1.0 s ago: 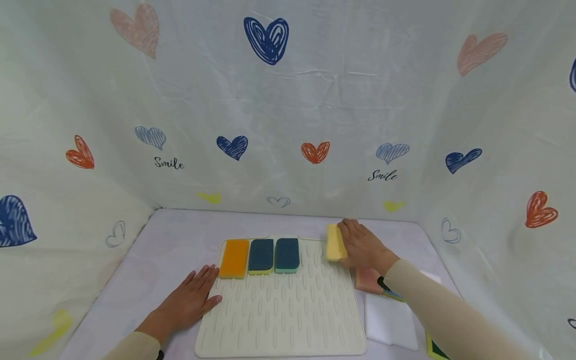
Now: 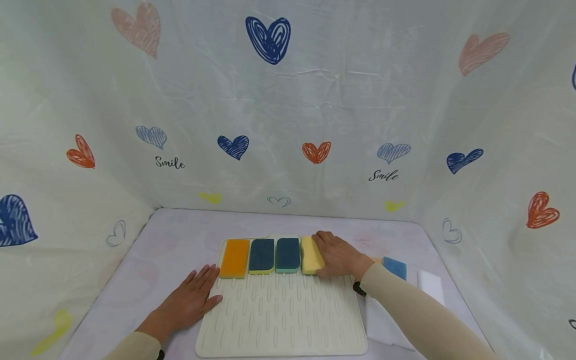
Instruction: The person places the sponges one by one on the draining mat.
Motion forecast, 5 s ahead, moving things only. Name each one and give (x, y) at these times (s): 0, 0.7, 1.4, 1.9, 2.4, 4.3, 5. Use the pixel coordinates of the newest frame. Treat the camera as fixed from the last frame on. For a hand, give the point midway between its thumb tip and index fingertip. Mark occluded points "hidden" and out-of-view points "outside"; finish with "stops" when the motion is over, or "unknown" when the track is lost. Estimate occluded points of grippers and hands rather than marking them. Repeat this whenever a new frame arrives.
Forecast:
pink sponge: (375, 261) (375, 261) (375, 261) (375, 261) (375, 261) (370, 259) (342, 255)
right hand: (314, 256) (312, 256) (311, 256) (312, 256) (344, 247) (368, 261) (339, 257)

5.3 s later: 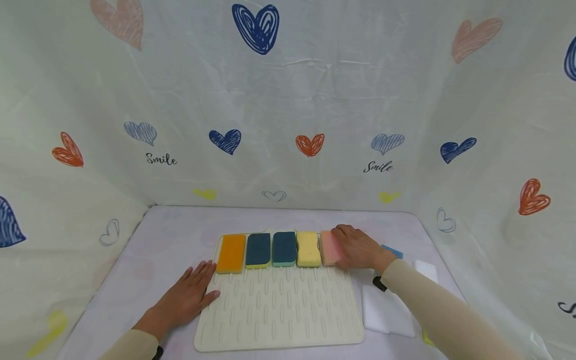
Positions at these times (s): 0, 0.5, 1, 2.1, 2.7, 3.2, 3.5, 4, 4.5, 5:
light blue sponge: (393, 253) (393, 253) (393, 253) (393, 253) (393, 253) (393, 253) (393, 253) (399, 272) (396, 268) (396, 266)
right hand: (333, 248) (332, 249) (331, 249) (332, 249) (332, 249) (360, 249) (384, 251) (392, 265) stops

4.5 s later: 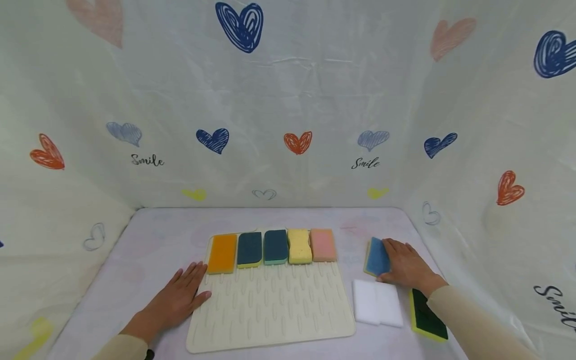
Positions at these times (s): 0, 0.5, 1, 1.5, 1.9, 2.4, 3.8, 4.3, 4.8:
light blue sponge: (378, 258) (378, 257) (374, 250) (361, 245) (338, 244) (292, 258) (214, 305) stops
right hand: (380, 262) (380, 259) (378, 251) (362, 247) (337, 246) (290, 260) (208, 309) stops

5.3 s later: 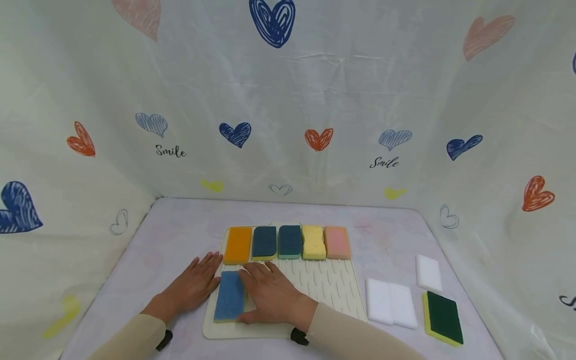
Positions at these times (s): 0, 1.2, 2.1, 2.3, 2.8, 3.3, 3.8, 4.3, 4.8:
white sponge: (428, 273) (428, 273) (430, 269) (430, 269) (430, 266) (409, 253) (377, 241) (355, 239) (335, 244)
right hand: (234, 298) (425, 269) (434, 276) (435, 277) (432, 273) (413, 257) (378, 244) (354, 242) (334, 247)

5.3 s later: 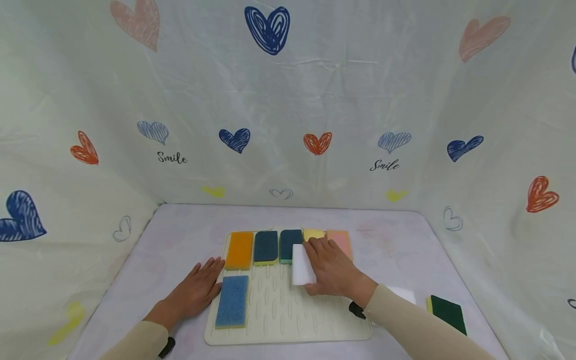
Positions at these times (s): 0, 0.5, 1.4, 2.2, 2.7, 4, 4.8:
white sponge: (304, 265) (276, 291) (263, 302) stops
white sponge: (383, 305) (383, 305) (383, 305) (383, 305) (383, 305) (383, 305) (384, 288)
white sponge: (405, 295) (405, 295) (405, 295) (405, 295) (405, 295) hidden (419, 325)
right hand: (303, 268) (274, 294) (259, 305) (258, 304) (260, 303) (383, 305) (384, 292)

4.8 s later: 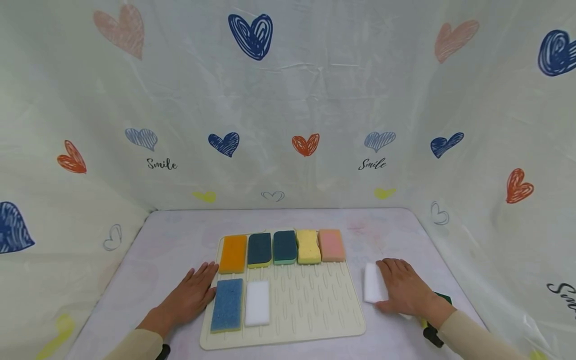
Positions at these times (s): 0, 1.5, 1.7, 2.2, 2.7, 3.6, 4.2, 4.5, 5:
white sponge: (375, 283) (328, 262) (321, 265) (304, 279) (293, 291) (284, 300) stops
white sponge: (407, 316) (398, 287) stops
right hand: (376, 287) (327, 266) (319, 268) (301, 283) (290, 295) (280, 303) stops

